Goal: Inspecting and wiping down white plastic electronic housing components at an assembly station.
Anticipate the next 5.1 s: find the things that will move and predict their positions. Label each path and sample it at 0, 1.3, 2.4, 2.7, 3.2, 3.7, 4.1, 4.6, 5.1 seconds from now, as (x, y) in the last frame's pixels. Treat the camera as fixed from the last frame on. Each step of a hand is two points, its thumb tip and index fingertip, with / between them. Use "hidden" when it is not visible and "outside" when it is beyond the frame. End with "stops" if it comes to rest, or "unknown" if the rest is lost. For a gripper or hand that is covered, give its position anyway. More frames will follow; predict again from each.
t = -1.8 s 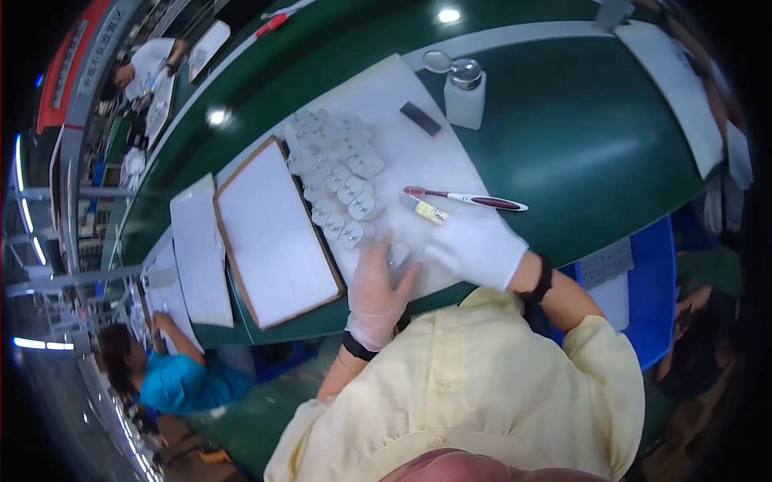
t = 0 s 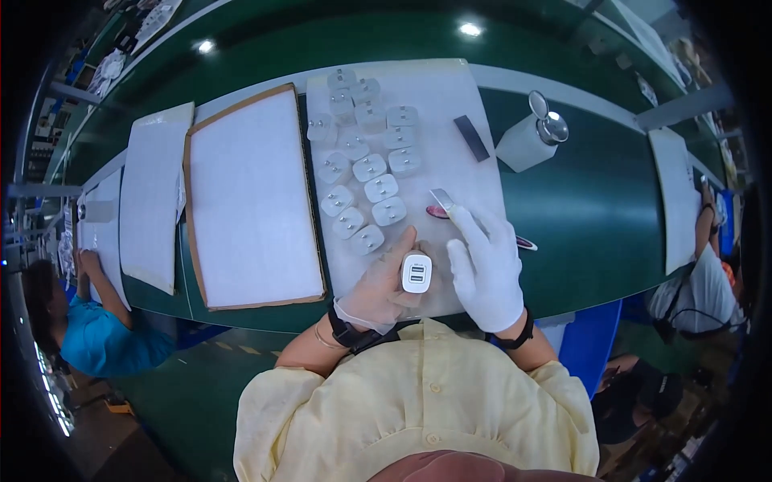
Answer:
white USB charger plug: (416, 274) (483, 236) (423, 264) (427, 268) (430, 270) (421, 265) (421, 265) (416, 266) (396, 310)
red and white toothbrush: (482, 227) (482, 227) (482, 227) (482, 227) (482, 227) (482, 227) (482, 227) (482, 227) (463, 217)
left hand: (399, 229)/(421, 258) (403, 318)/(425, 285) (441, 288)/(443, 252) (439, 287)/(445, 255) (444, 291)/(445, 256) (440, 282)/(434, 247) (439, 283)/(434, 251) (438, 283)/(432, 250) (408, 328)/(411, 283)
right hand: (444, 249)/(457, 208) (498, 212)/(462, 222) (461, 249)/(457, 214) (466, 244)/(460, 204) (443, 299)/(436, 283) (541, 149)/(551, 116) (438, 298)/(429, 286) (454, 275)/(455, 261) (473, 232)/(476, 206)

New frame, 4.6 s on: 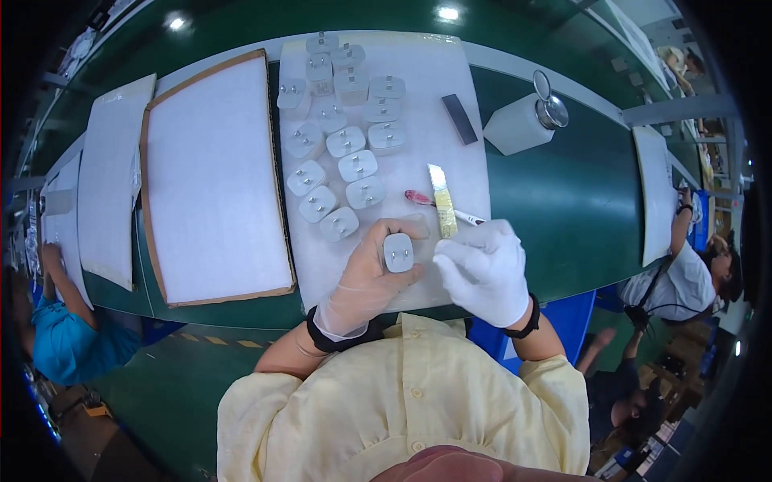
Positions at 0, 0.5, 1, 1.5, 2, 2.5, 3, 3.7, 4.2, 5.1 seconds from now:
white USB charger plug: (398, 253) (374, 302) (377, 291) (387, 270) (384, 263) (380, 268) (392, 278) (381, 270) (415, 265) (411, 240)
utility knife with yellow taped handle: (444, 205) (441, 192) (457, 178) stops
red and white toothbrush: (462, 214) (447, 200) (469, 203) stops
left hand: (421, 272)/(415, 236) (389, 321)/(393, 272) (340, 269)/(379, 250) (361, 246)/(399, 237) (362, 241)/(395, 231) (363, 244)/(393, 233) (389, 290)/(399, 257) (388, 294)/(391, 241) (386, 286)/(409, 233) (418, 253)/(431, 218)
right hand: (441, 264)/(444, 249) (459, 217)/(463, 189) (382, 323)/(387, 270) (378, 297)/(390, 238) (379, 289)/(384, 236) (377, 299)/(380, 241) (387, 304)/(383, 253) (408, 302)/(406, 274) (410, 272)/(404, 236) (428, 236)/(412, 243)

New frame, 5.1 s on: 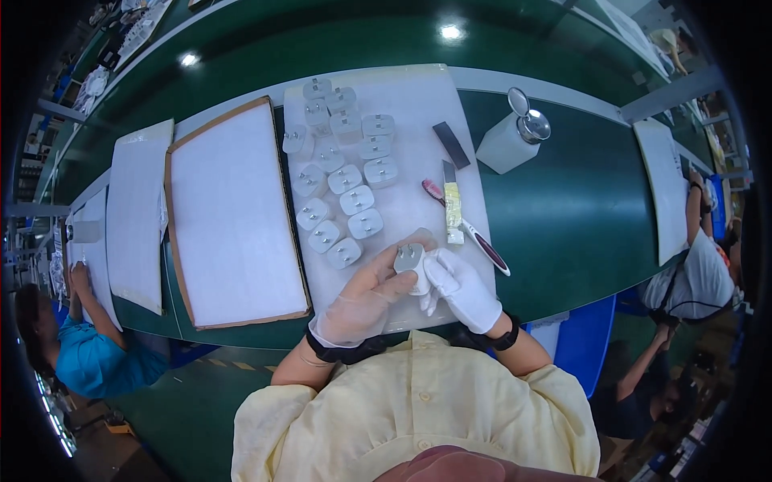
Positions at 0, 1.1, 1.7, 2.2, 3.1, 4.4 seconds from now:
white USB charger plug: (411, 265) (385, 320) (392, 317) (390, 314) (403, 310) (388, 324)
utility knife with yellow taped handle: (452, 202) (459, 198) (428, 305) (437, 298) (432, 274) (450, 301)
left hand: (416, 276)/(429, 243) (400, 334)/(403, 297) (409, 331)/(408, 297) (407, 329)/(410, 295) (406, 324)/(408, 276) (404, 340)/(412, 301)
right hand: (427, 260)/(415, 267) (456, 210)/(464, 197) (440, 315)/(423, 292) (428, 305)/(427, 286) (417, 291)/(410, 276) (451, 310)/(444, 290)

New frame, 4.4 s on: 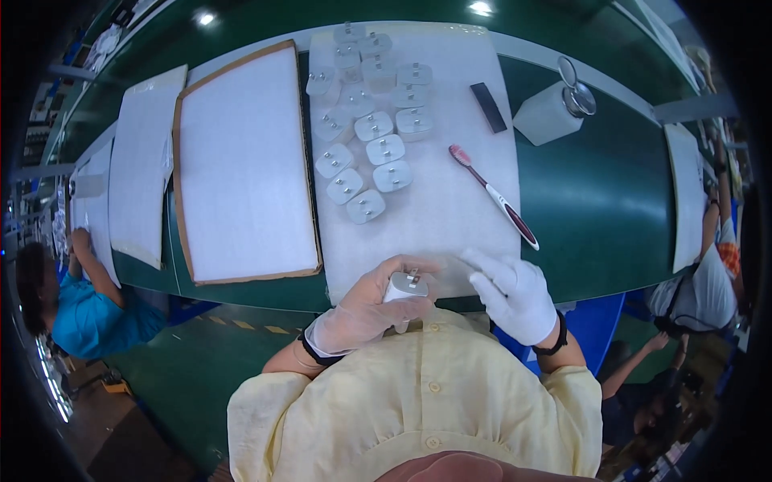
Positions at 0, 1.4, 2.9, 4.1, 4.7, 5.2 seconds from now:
white USB charger plug: (407, 289) (419, 281) (389, 264) (386, 274) (384, 276) (386, 282)
utility knife with yellow taped handle: (475, 271) (491, 277) (430, 296) (405, 302) (403, 304) (401, 309)
left hand: (422, 309)/(435, 267) (438, 306)/(444, 254) (393, 294)/(399, 238) (377, 298)/(405, 250) (375, 301)/(402, 254) (377, 308)/(404, 262)
right hand: (475, 281)/(470, 258) (461, 291)/(461, 269) (456, 316)/(426, 284) (444, 306)/(428, 281) (445, 308)/(428, 285) (444, 314)/(425, 290)

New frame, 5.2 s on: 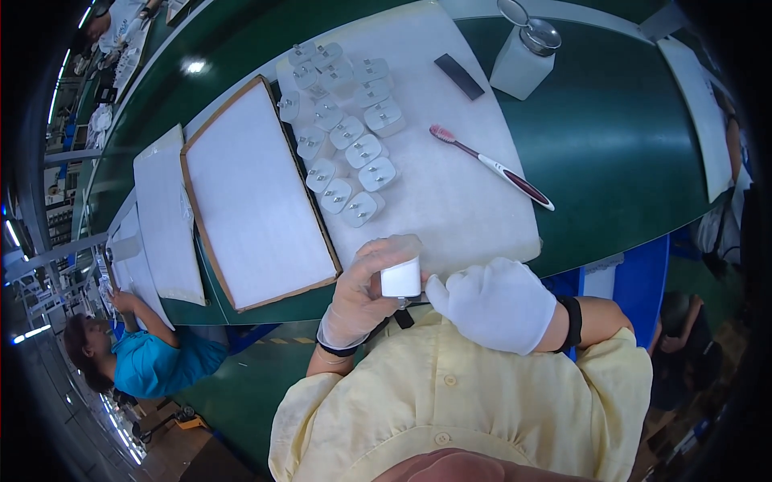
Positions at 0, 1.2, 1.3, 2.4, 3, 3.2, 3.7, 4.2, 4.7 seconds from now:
white USB charger plug: (401, 276) (401, 276) (401, 276) (424, 248) (435, 226) (436, 226) (464, 224) (447, 223) (389, 230)
utility knife with yellow taped handle: (425, 299) (425, 298) (425, 298) (473, 154) stops
left hand: (400, 302)/(411, 254) (414, 298)/(409, 251) (414, 299)/(410, 252) (399, 266)/(437, 214) (441, 236)/(446, 198) (417, 192)/(458, 197) (445, 223)/(459, 228) (428, 231)/(433, 228) (396, 258)/(366, 221)
right hand: (462, 297)/(438, 276) (461, 296)/(441, 277) (461, 297)/(441, 278) (433, 277)/(414, 208) (416, 261)/(447, 201) (418, 257)/(451, 201) (452, 235)/(455, 187) (451, 231)/(445, 187) (423, 241)/(408, 195)

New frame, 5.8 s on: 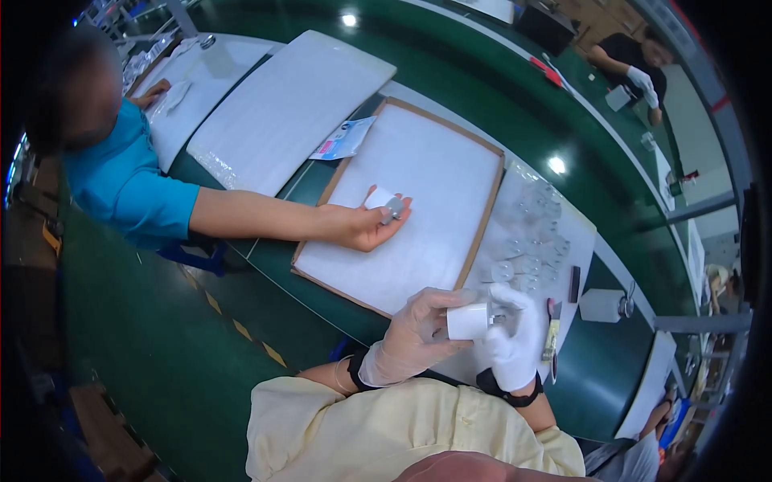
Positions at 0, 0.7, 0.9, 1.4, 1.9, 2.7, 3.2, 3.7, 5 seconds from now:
white USB charger plug: (468, 321) hidden hidden hidden hidden hidden (521, 349) hidden (505, 338)
white USB charger plug: (384, 205) (388, 199) (394, 202) (446, 214) (526, 317) (510, 316) (431, 221) (241, 134) (377, 142)
left hand: (466, 345)/(463, 305) (366, 202)/(389, 172) (368, 220)/(401, 194) (424, 232)/(430, 186) (530, 331)/(531, 283) (515, 327)/(506, 288) (402, 215)/(393, 181) (252, 127)/(233, 119) (510, 359)/(515, 318)
right hand: (485, 314)/(498, 294) (475, 356)/(481, 346) (478, 357)/(484, 335) (505, 361)/(526, 326) (521, 317)/(512, 294) (509, 314)/(497, 297) (521, 323)/(515, 303) (477, 367)/(489, 342) (517, 331)/(514, 322)

